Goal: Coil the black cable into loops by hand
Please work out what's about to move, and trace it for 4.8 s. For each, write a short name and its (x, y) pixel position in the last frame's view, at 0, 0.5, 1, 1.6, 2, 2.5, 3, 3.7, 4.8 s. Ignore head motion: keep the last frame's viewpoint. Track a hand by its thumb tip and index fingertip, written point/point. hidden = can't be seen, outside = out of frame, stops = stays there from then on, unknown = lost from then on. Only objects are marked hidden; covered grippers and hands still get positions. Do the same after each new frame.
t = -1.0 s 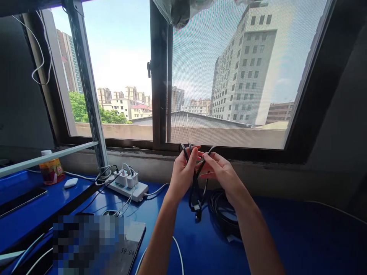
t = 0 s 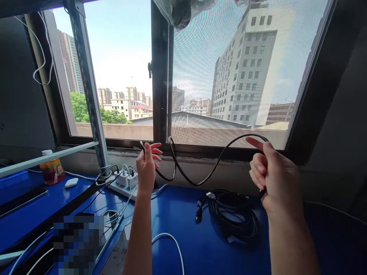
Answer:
black HDMI cable: (198, 177) (199, 168) (183, 162) (188, 173) (195, 178) (193, 175) (198, 173) (192, 180) (201, 178)
left hand: (150, 140)/(161, 146) (165, 140)/(178, 153) (190, 145)/(187, 164) (191, 142)/(191, 172) (195, 145)/(189, 172) (176, 137)/(169, 161) (204, 143)/(194, 172) (196, 140)/(193, 158) (178, 139)/(174, 160)
right hand: (260, 136)/(241, 140) (239, 138)/(233, 128) (187, 161)/(182, 149) (194, 169)/(187, 150) (199, 158)/(196, 152) (212, 149)/(207, 142) (200, 155)/(197, 148) (190, 169)/(185, 155) (209, 155)/(214, 146)

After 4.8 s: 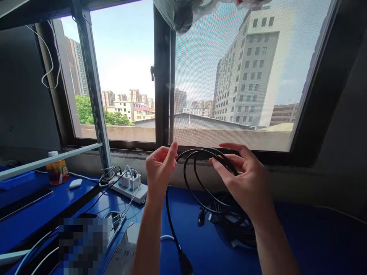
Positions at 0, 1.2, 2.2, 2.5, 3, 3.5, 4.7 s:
black HDMI cable: (204, 180) (207, 174) (227, 168) (225, 166) (217, 158) (207, 156) (213, 171)
left hand: (180, 140)/(176, 161) (188, 152)/(181, 167) (215, 169)/(218, 194) (226, 173)/(231, 203) (215, 158)/(216, 170) (189, 144)/(192, 156) (208, 149)/(202, 150)
right hand: (212, 157)/(216, 147) (208, 155)/(217, 143) (243, 145)/(244, 150) (238, 148)/(241, 153) (237, 147)/(245, 156) (234, 142)/(232, 143) (227, 145)/(225, 150)

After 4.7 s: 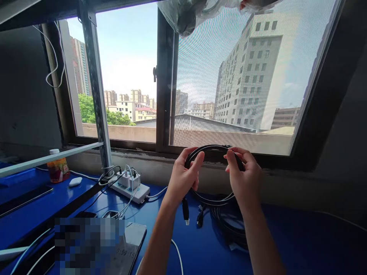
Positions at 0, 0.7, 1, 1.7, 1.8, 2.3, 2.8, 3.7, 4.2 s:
black HDMI cable: (212, 173) (207, 169) (206, 168) (202, 168) (202, 167) (197, 169) (201, 169) (206, 172) (205, 171)
left hand: (208, 151)/(202, 151) (202, 145)/(197, 158) (201, 145)/(196, 160) (190, 143)/(191, 158) (189, 143)/(190, 160) (184, 143)/(177, 166) (186, 144)/(179, 167) (182, 141)/(176, 167) (181, 140)/(180, 163)
right hand: (226, 148)/(225, 153) (220, 150)/(219, 148) (220, 150)/(217, 149) (220, 148)/(223, 151) (219, 149)/(224, 152) (212, 153)/(217, 165) (212, 155)/(218, 169) (242, 143)/(214, 160) (216, 151)/(220, 143)

